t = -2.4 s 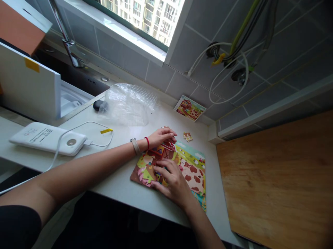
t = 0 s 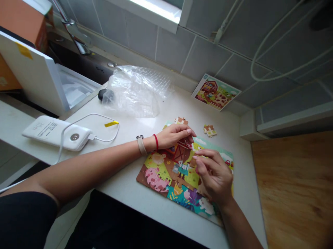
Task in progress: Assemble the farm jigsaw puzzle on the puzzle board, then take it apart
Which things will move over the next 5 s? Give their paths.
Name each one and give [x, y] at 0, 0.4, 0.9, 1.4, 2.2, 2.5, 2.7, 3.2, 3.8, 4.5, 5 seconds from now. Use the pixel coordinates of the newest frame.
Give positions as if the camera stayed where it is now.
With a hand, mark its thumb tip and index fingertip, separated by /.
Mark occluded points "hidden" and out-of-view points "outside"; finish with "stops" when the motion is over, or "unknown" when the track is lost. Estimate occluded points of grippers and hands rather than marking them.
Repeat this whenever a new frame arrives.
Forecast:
green and brown puzzle piece: hidden hidden hidden hidden [198, 178] [201, 181] [200, 185] [200, 192] [205, 195] stops
left hand: [195, 131]/[195, 138] [198, 138]/[196, 143] [195, 146]/[198, 150] [194, 154]/[201, 151] [190, 192]/[201, 191] [193, 191]/[204, 193] [195, 184]/[211, 181] [195, 195]/[205, 199] [200, 171]/[206, 168] [180, 128]/[183, 125] [182, 123]/[180, 125]
right hand: [198, 160]/[192, 159] [187, 166]/[189, 150] [209, 150]/[207, 143] [201, 157]/[203, 145] [211, 148]/[207, 147] [210, 148]/[206, 147] [211, 148]/[207, 147] [211, 149]/[207, 145] [211, 149]/[207, 147] [273, 149]/[252, 150] [270, 149]/[249, 150]

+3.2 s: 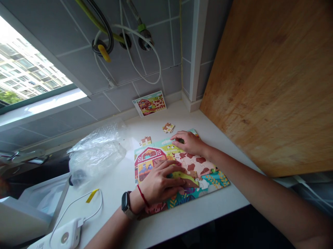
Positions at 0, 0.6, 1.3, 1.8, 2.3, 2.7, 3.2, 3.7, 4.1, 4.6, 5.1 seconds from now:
green and brown puzzle piece: [188, 180] [195, 178] stops
puzzle piece with fence pattern: [146, 141] [146, 141] [147, 141] [147, 141] [146, 139] [144, 139] [144, 139] [143, 138] [143, 137] [136, 136] [135, 137]
puzzle piece with fence pattern: [169, 128] [169, 128] [169, 128] [169, 128] [169, 128] [168, 127] [168, 126] [191, 143] [189, 154] stops
left hand: [181, 187]/[190, 182] [169, 168]/[174, 160] [145, 147]/[149, 141] [142, 144]/[145, 145] [145, 145]/[148, 140] [143, 145]/[143, 139] [146, 146]/[149, 142] [147, 146]/[146, 139] [148, 147]/[149, 142] [145, 146]/[139, 136] [145, 145]/[143, 140]
right hand: [172, 142]/[170, 142] [172, 143]/[170, 143] [198, 110]/[193, 120] [194, 112]/[191, 121] [176, 127]/[177, 126] [167, 134]/[167, 125] [166, 132]/[170, 125] [185, 145]/[190, 135] [209, 137]/[209, 139] [205, 139]/[206, 140] [203, 140]/[205, 141]

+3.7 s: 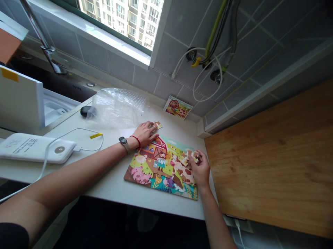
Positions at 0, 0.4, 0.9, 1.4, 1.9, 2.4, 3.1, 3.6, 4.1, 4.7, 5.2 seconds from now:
puzzle piece with fence pattern: [157, 126] [157, 126] [154, 121] [152, 121] [149, 118] [146, 117] [147, 119] [144, 114] [148, 119] [148, 117] [143, 111]
puzzle piece with fence pattern: [195, 157] [188, 163] stops
left hand: [158, 134]/[159, 129] [158, 135]/[159, 132] [156, 133]/[156, 123] [157, 132]/[155, 127] [154, 131]/[151, 120] [153, 127]/[151, 123] [153, 128]/[150, 124] [149, 123]/[144, 112] [153, 128]/[152, 125] [151, 126]/[151, 119] [147, 121]/[143, 110]
right hand: [190, 155]/[194, 151] [206, 162]/[203, 163] [203, 161]/[200, 163] stops

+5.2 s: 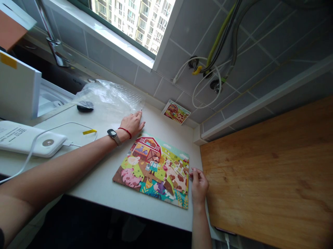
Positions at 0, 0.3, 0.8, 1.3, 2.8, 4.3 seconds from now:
green and brown puzzle piece: [169, 186] [169, 186] [169, 186] [169, 186] [174, 197] [171, 199]
puzzle piece with fence pattern: [141, 111] [141, 112] [145, 113] [161, 159] stops
left hand: [144, 122]/[142, 111] [146, 121]/[142, 110] [148, 123]/[145, 113] [159, 145]/[163, 139] [160, 157]/[163, 155] [161, 157]/[163, 155]
right hand: [195, 168]/[191, 170] [194, 168]/[191, 170] [194, 168]/[191, 170] [194, 168]/[191, 170] [174, 205]/[177, 195] [178, 206]/[182, 195]

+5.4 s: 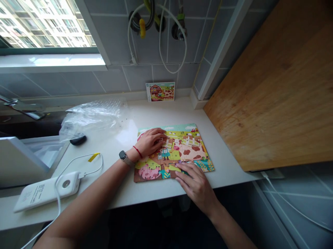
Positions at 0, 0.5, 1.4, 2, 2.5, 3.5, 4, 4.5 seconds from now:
green and brown puzzle piece: [175, 169] [176, 168] [167, 174] stops
puzzle piece with fence pattern: [169, 143] [169, 143] [169, 143] [169, 143] [169, 143] [166, 142] [175, 152] [171, 159]
left hand: [165, 141]/[168, 138] [165, 141]/[168, 138] [165, 141]/[168, 138] [165, 140]/[168, 138] [165, 140]/[168, 138] [167, 146]/[167, 137] [176, 155]/[178, 152] [164, 149]/[175, 147]
right hand: [179, 176]/[174, 172] [183, 173]/[176, 169] [169, 179]/[164, 178] [171, 178]/[163, 178] [172, 179]/[162, 176] [174, 149]/[171, 141] [182, 161]/[177, 158] [170, 164]/[169, 154]

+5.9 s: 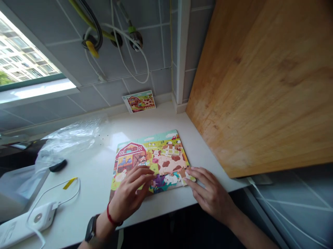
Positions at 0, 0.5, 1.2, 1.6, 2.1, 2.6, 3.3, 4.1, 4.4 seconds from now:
puzzle piece with fence pattern: [174, 149] [174, 149] [174, 149] [174, 149] [174, 149] [174, 149] [171, 153] [181, 177] [176, 179]
left hand: [148, 182]/[157, 179] [113, 195]/[113, 184] [107, 199]/[109, 191] [96, 216]/[99, 206] [143, 180]/[147, 174] [169, 154]/[175, 140] [168, 159]/[177, 148] [180, 186]/[184, 180] [172, 191]/[179, 187]
right hand: [197, 186]/[183, 180] [195, 186]/[184, 182] [195, 183]/[189, 181] [197, 183]/[192, 182] [198, 181]/[191, 179] [198, 181]/[192, 179] [198, 182]/[192, 183] [202, 184]/[198, 178] [199, 184]/[194, 182]

